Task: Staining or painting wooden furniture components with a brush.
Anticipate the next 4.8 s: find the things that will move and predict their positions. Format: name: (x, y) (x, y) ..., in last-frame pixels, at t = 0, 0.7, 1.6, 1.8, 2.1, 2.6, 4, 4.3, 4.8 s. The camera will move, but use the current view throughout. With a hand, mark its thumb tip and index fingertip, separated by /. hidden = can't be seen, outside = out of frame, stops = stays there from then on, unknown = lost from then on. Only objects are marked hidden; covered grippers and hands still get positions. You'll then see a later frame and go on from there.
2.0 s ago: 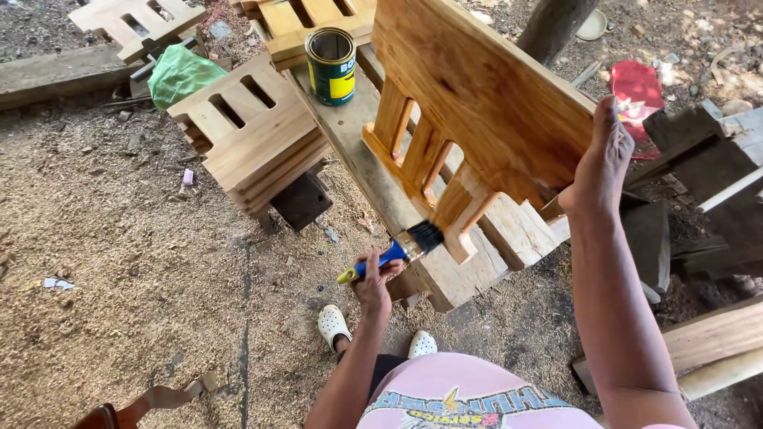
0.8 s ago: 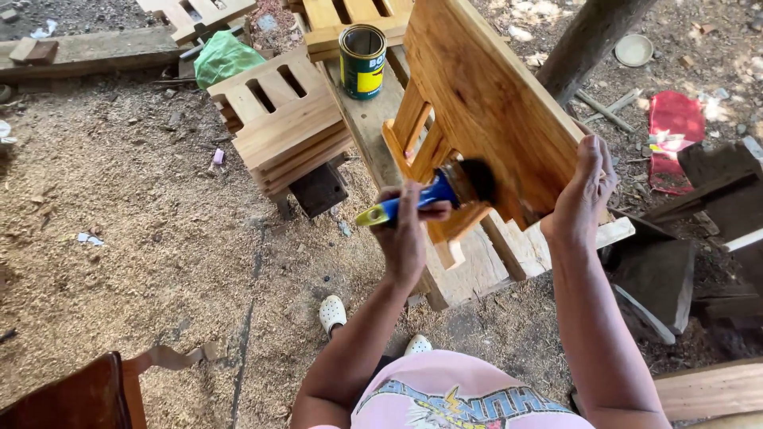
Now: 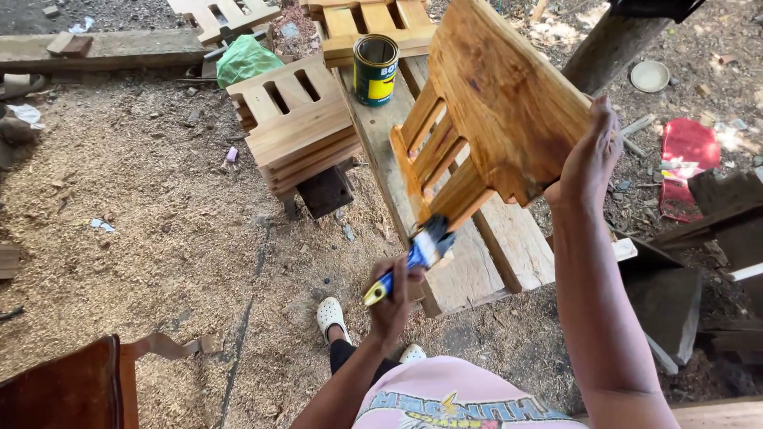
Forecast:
varnished slotted wooden panel: (489, 119) (488, 128) (488, 127) (488, 127) (491, 118) (453, 96) stops
blue and yellow paintbrush: (412, 259) (395, 233) (379, 260) (382, 213) (384, 243) (444, 261) (461, 216) (463, 208) (438, 222)
left hand: (402, 261)/(408, 260) (382, 229)/(387, 231) (358, 254)/(365, 258) (365, 213)/(371, 215) (367, 234)/(372, 236) (444, 288)/(444, 278) (462, 202)/(456, 208) (465, 198)/(461, 206) (446, 231)/(445, 228)
right hand: (608, 100)/(581, 99) (626, 141)/(614, 131) (608, 87)/(621, 89) (605, 94)/(621, 82) (611, 65)/(620, 71) (515, 35)/(509, 33) (482, 41)/(480, 39) (473, 44)/(473, 40) (489, 31)/(480, 28)

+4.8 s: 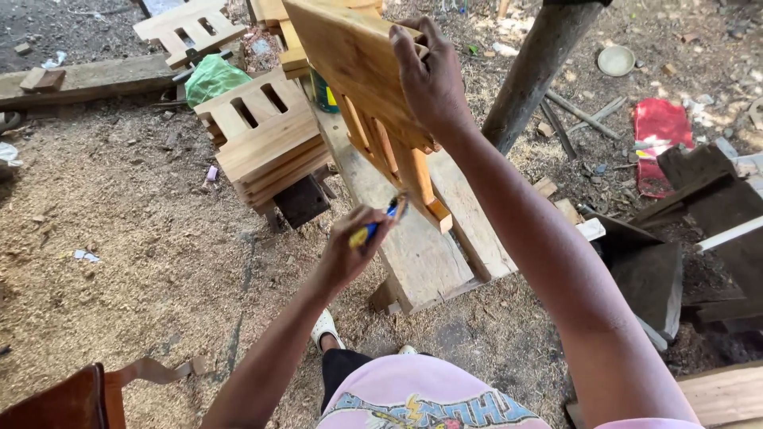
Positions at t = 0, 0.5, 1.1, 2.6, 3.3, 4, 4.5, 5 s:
varnished slotted wooden panel: (376, 95) (366, 89) (376, 70) (386, 73) (380, 70) (391, 74) (387, 74) (393, 75)
blue and yellow paintbrush: (384, 219) (399, 229) (365, 226) (423, 264) (402, 243) (327, 189) (344, 204) (352, 209)
left hand: (392, 227)/(392, 225) (407, 244)/(406, 237) (339, 238)/(349, 231) (408, 270)/(419, 266) (395, 256)/(401, 248) (316, 194)/(324, 194) (341, 214)/(349, 212) (344, 214)/(353, 213)
right hand: (397, 33)/(394, 31) (384, 5)/(393, 30) (384, 13)/(399, 34) (493, 93)/(505, 95) outside/(493, 2) outside outside outside

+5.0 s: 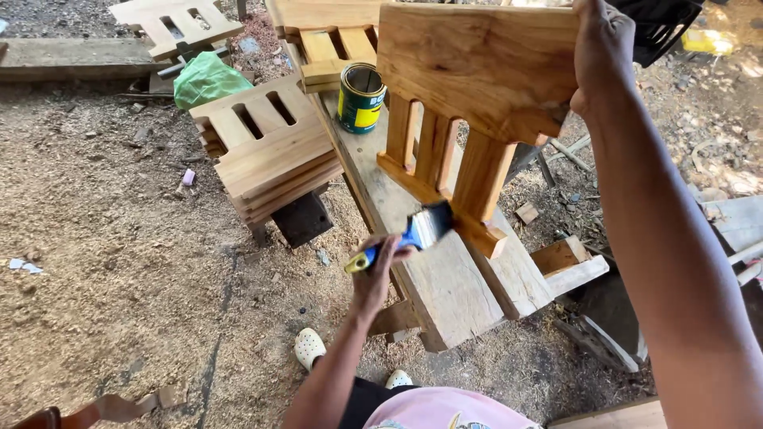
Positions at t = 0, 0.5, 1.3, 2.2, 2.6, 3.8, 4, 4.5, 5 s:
varnished slotted wooden panel: (469, 105) (472, 111) (480, 98) (475, 110) (475, 102) (466, 149) (455, 142) stops
blue and yellow paintbrush: (403, 240) (358, 200) (363, 196) (407, 170) (397, 182) (341, 141) (326, 135) (303, 142) (278, 117)
left hand: (395, 245)/(402, 244) (342, 197)/(348, 198) (348, 200)/(353, 202) (401, 165)/(408, 161) (388, 182)/(395, 181) (325, 137)/(333, 139) (309, 126)/(318, 129) (284, 132)/(292, 135) (266, 109)/(270, 113)
right hand: outside/(579, 21) (601, 5)/(605, 17) (620, 21)/(615, 32) (609, 26)/(591, 35) (619, 44)/(615, 54) (590, 202)/(569, 190) (617, 205)/(564, 183) (487, 75)/(498, 98) (483, 83)/(488, 94)

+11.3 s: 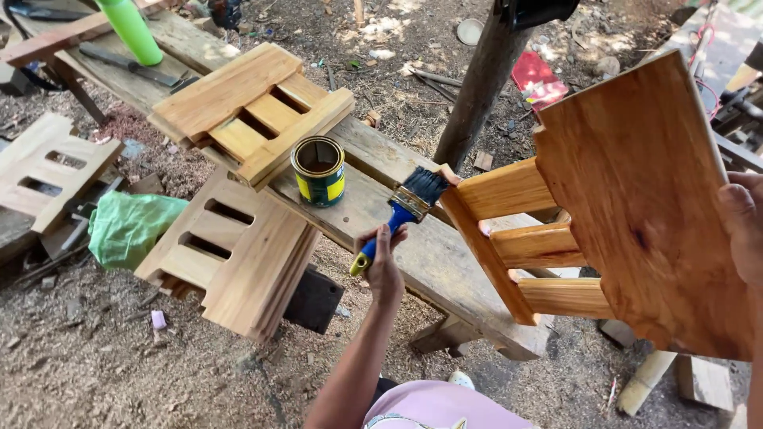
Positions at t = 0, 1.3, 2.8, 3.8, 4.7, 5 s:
varnished slotted wooden panel: (608, 220) (644, 218) (629, 252) (591, 220) (558, 211) (584, 213)
blue and yellow paintbrush: (399, 218) (506, 338) (441, 121) (365, 219) (510, 301) (508, 295)
left hand: (381, 228)/(380, 231) (499, 343)/(503, 341) (469, 127)/(460, 132) (348, 210)/(337, 221) (505, 324)/(511, 318) (507, 310)/(508, 305)
right hand: (728, 191)/(721, 186) outside (746, 227)/(742, 222) (653, 157)/(646, 155) (610, 168)/(608, 162) (655, 183)/(646, 173)

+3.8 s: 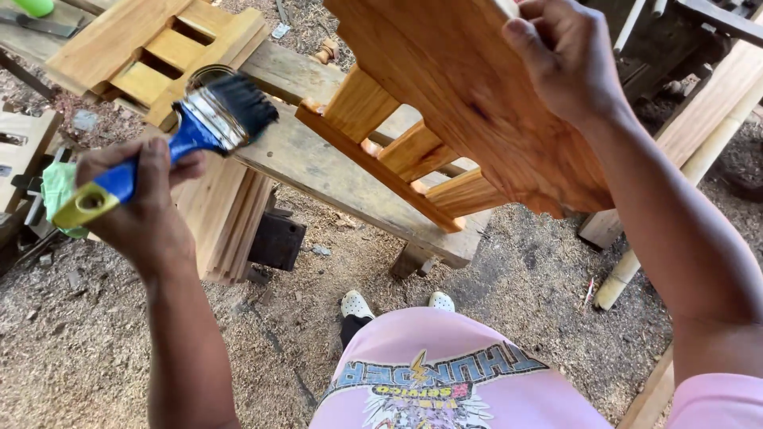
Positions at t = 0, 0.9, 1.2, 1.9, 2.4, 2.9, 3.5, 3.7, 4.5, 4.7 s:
varnished slotted wooden panel: (465, 113) (413, 106) (432, 102) (447, 100) (483, 112) (468, 119) (447, 114) (456, 107) (481, 111) (487, 111)
blue and yellow paintbrush: (179, 143) (411, 215) (414, 209) (414, 207) (414, 229) (433, 264) (366, 222) (337, 211) (343, 209) (416, 236)
left hand: (145, 134)/(140, 149) (408, 239)/(411, 232) (414, 225)/(413, 219) (417, 223)/(416, 218) (419, 245)/(415, 244) (434, 274)/(431, 273) (369, 231)/(367, 226) (348, 223)/(345, 219) (359, 221)/(356, 217) (423, 252)/(424, 249)
right hand: (510, 22)/(514, 24) (449, 42)/(462, 38) (492, 51)/(497, 43) (500, 48)/(506, 42) (539, 3)/(549, 22) outside/(505, 4) outside outside outside/(541, 8) outside/(550, 16)

